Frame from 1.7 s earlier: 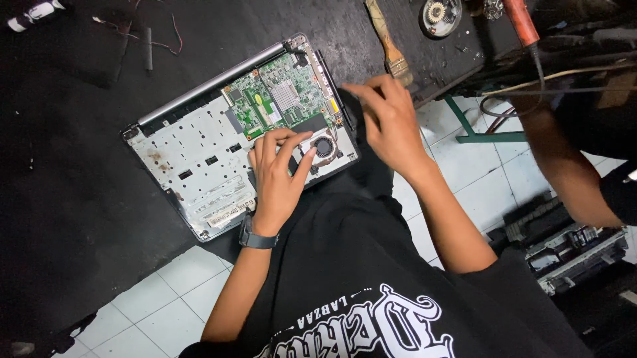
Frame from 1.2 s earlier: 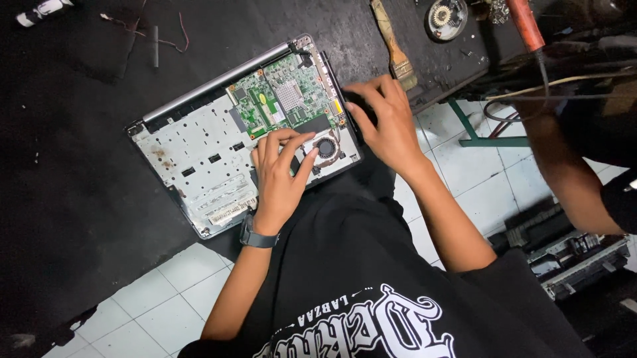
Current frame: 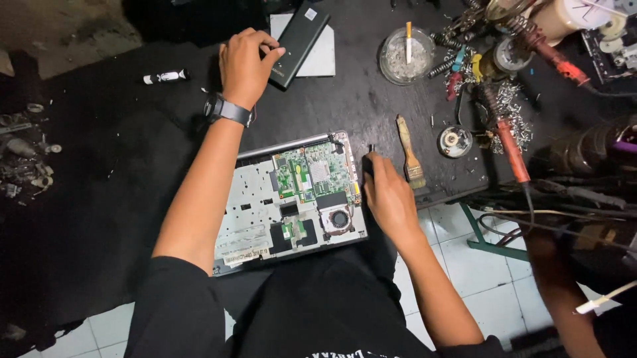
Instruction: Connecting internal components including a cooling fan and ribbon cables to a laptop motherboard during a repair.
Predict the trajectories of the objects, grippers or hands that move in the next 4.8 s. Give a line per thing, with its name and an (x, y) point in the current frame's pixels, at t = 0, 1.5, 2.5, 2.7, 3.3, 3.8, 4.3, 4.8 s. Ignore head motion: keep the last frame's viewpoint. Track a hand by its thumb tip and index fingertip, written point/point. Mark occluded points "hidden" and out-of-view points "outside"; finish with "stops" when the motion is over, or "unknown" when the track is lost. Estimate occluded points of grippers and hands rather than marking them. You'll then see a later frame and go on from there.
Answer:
black precision screwdriver: (372, 159) (369, 242) (386, 249) (407, 231) (370, 232) (358, 240) (357, 237) (355, 244)
left hand: (281, 49)/(277, 48) (293, 220)/(306, 220) (297, 209)/(325, 200) (313, 210)/(319, 197) (333, 223)/(331, 209) stops
right hand: (367, 178)/(369, 158) (344, 234)/(419, 258) (355, 230)/(453, 274) (382, 222)/(458, 237) (360, 231)/(386, 222) (349, 234)/(363, 241) (350, 235)/(354, 230) (344, 239)/(354, 252)

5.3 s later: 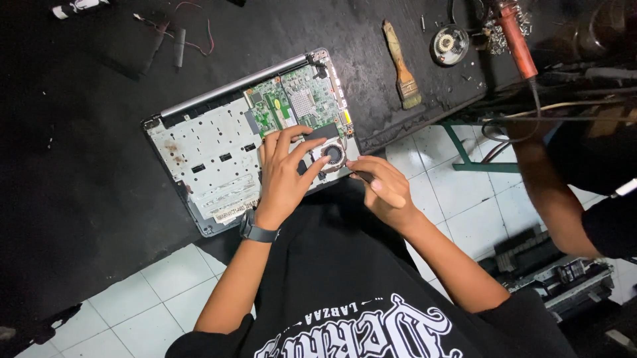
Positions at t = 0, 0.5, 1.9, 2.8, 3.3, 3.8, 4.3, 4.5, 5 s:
black precision screwdriver: (363, 176) (374, 175) (406, 195) (375, 217) (392, 196) (349, 166) (335, 175) (332, 180) (329, 180)
left hand: (328, 156)/(324, 143) (316, 122)/(311, 113) (284, 154)/(304, 161) (283, 168)/(305, 177) (271, 160)/(304, 148) (312, 159)/(313, 143) stops
right hand: (353, 170)/(371, 184) (360, 168)/(380, 166) (354, 199)/(351, 176) (333, 187)/(334, 175) (342, 180)/(340, 174) (342, 169)/(372, 148) (331, 177)/(344, 166) (323, 178)/(336, 174) (318, 189)/(332, 183)

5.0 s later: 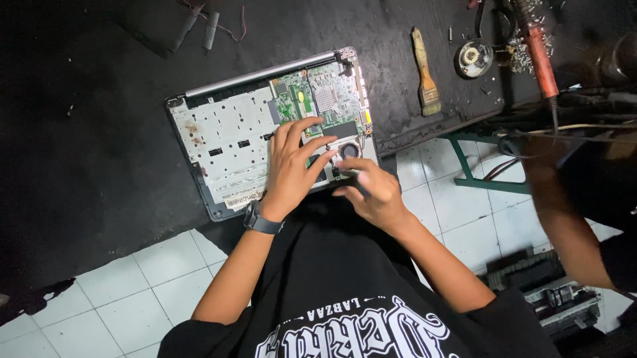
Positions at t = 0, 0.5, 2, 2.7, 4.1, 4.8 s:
open laptop with exposed motherboard: (271, 133) (271, 133) (278, 130) (268, 102) stops
black precision screwdriver: (350, 174) (354, 181) (411, 163) (398, 119) (384, 100) (374, 97)
left hand: (334, 150)/(334, 141) (335, 150)/(336, 141) (257, 222)/(214, 169) (241, 186)/(208, 147) (327, 114)/(349, 102) (331, 110)/(350, 102)
right hand: (336, 183)/(356, 176) (333, 179)/(343, 185) (374, 186)/(389, 158) (371, 143)/(379, 128) (360, 122)/(363, 107) (359, 122)/(358, 110)

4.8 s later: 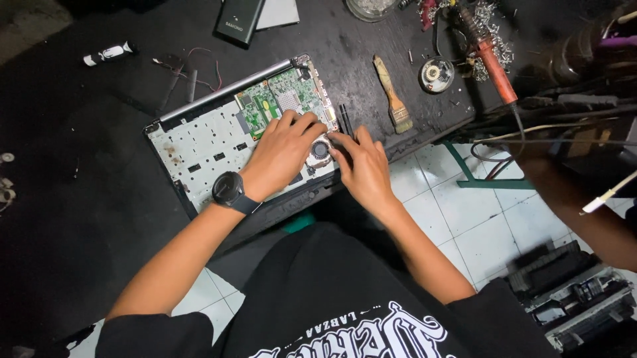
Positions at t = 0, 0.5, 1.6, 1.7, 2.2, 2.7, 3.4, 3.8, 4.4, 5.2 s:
black precision screwdriver: (346, 123) (344, 127) (354, 101) (354, 100) (336, 115) stops
black laptop speaker with wire: (169, 89) (169, 89) (166, 93) (173, 90) (14, 86) (67, 241) (181, 213) stops
gray-black laptop speaker with wire: (192, 86) (192, 86) (192, 86) (192, 86) (65, 90) (88, 212) (263, 142) (269, 149) (269, 149) (283, 137)
left hand: (305, 143)/(321, 133) (305, 143)/(317, 135) (175, 95)/(163, 89) (175, 93)/(166, 89) (76, 100)/(62, 86) (69, 246)/(34, 224) (209, 232)/(217, 226) (211, 227)/(215, 221) (177, 226)/(170, 212) (181, 208)/(170, 191)
right hand: (333, 150)/(331, 139) (333, 153)/(330, 140) (353, 114)/(358, 81) (354, 115)/(360, 86) (319, 104)/(316, 88) (169, 152)/(140, 134) (265, 152)/(256, 136) (266, 200)/(235, 189) (229, 217)/(224, 218) (286, 149)/(297, 138)

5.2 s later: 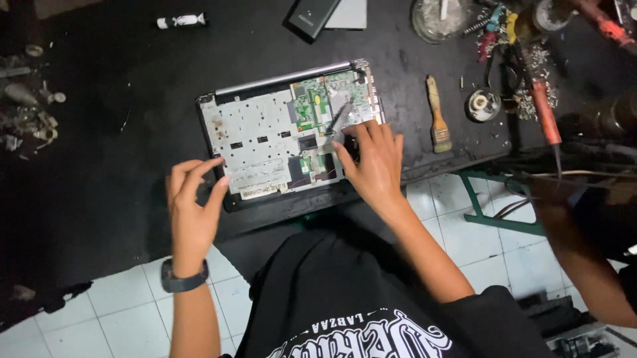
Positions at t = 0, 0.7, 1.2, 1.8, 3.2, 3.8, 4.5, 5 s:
gray-black laptop speaker with wire: (339, 132) (413, 175) (409, 169) (406, 156) (390, 142) (390, 138) (400, 152) (397, 148)
left hand: (228, 179)/(221, 161) (373, 178)/(377, 170) (379, 167)/(384, 167) (379, 154)/(380, 157) (367, 151)/(366, 153) (367, 148)/(367, 145) (365, 177)/(362, 161) (359, 174)/(362, 158)
right hand: (336, 145)/(348, 137) (399, 175)/(421, 167) (398, 170)/(396, 151) (391, 159)/(395, 137) (381, 144)/(386, 128) (380, 142)/(388, 124) (391, 148)/(398, 147) (385, 151)/(391, 144)

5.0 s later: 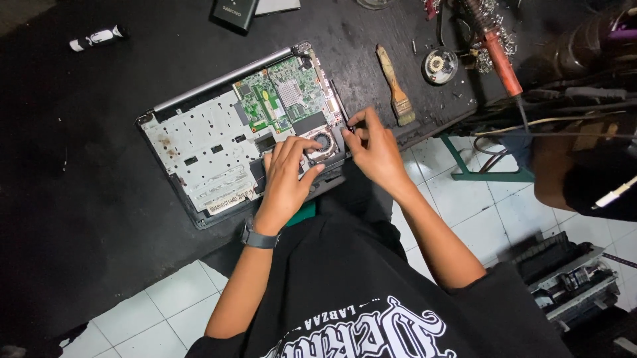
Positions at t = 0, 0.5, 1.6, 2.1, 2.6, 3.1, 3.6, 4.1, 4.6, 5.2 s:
black precision screwdriver: (340, 104) (340, 104) (340, 104) (340, 104) (352, 87) (390, 71) (394, 74) (388, 101) (371, 155) (378, 154)
gray-black laptop speaker with wire: (358, 129) (343, 141) stops
left hand: (321, 166)/(320, 149) (276, 172)/(278, 157) outside outside outside outside outside (252, 118)/(251, 112) (294, 163)/(290, 156) (316, 156)/(316, 154)
right hand: (345, 135)/(350, 127) (398, 94)/(408, 88) (420, 88)/(418, 91) (349, 100)/(360, 86) (355, 100)/(365, 100) (382, 91)/(384, 96) (387, 86)/(412, 62) (372, 114)/(439, 73) (340, 157)/(447, 151) (352, 158)/(430, 144)

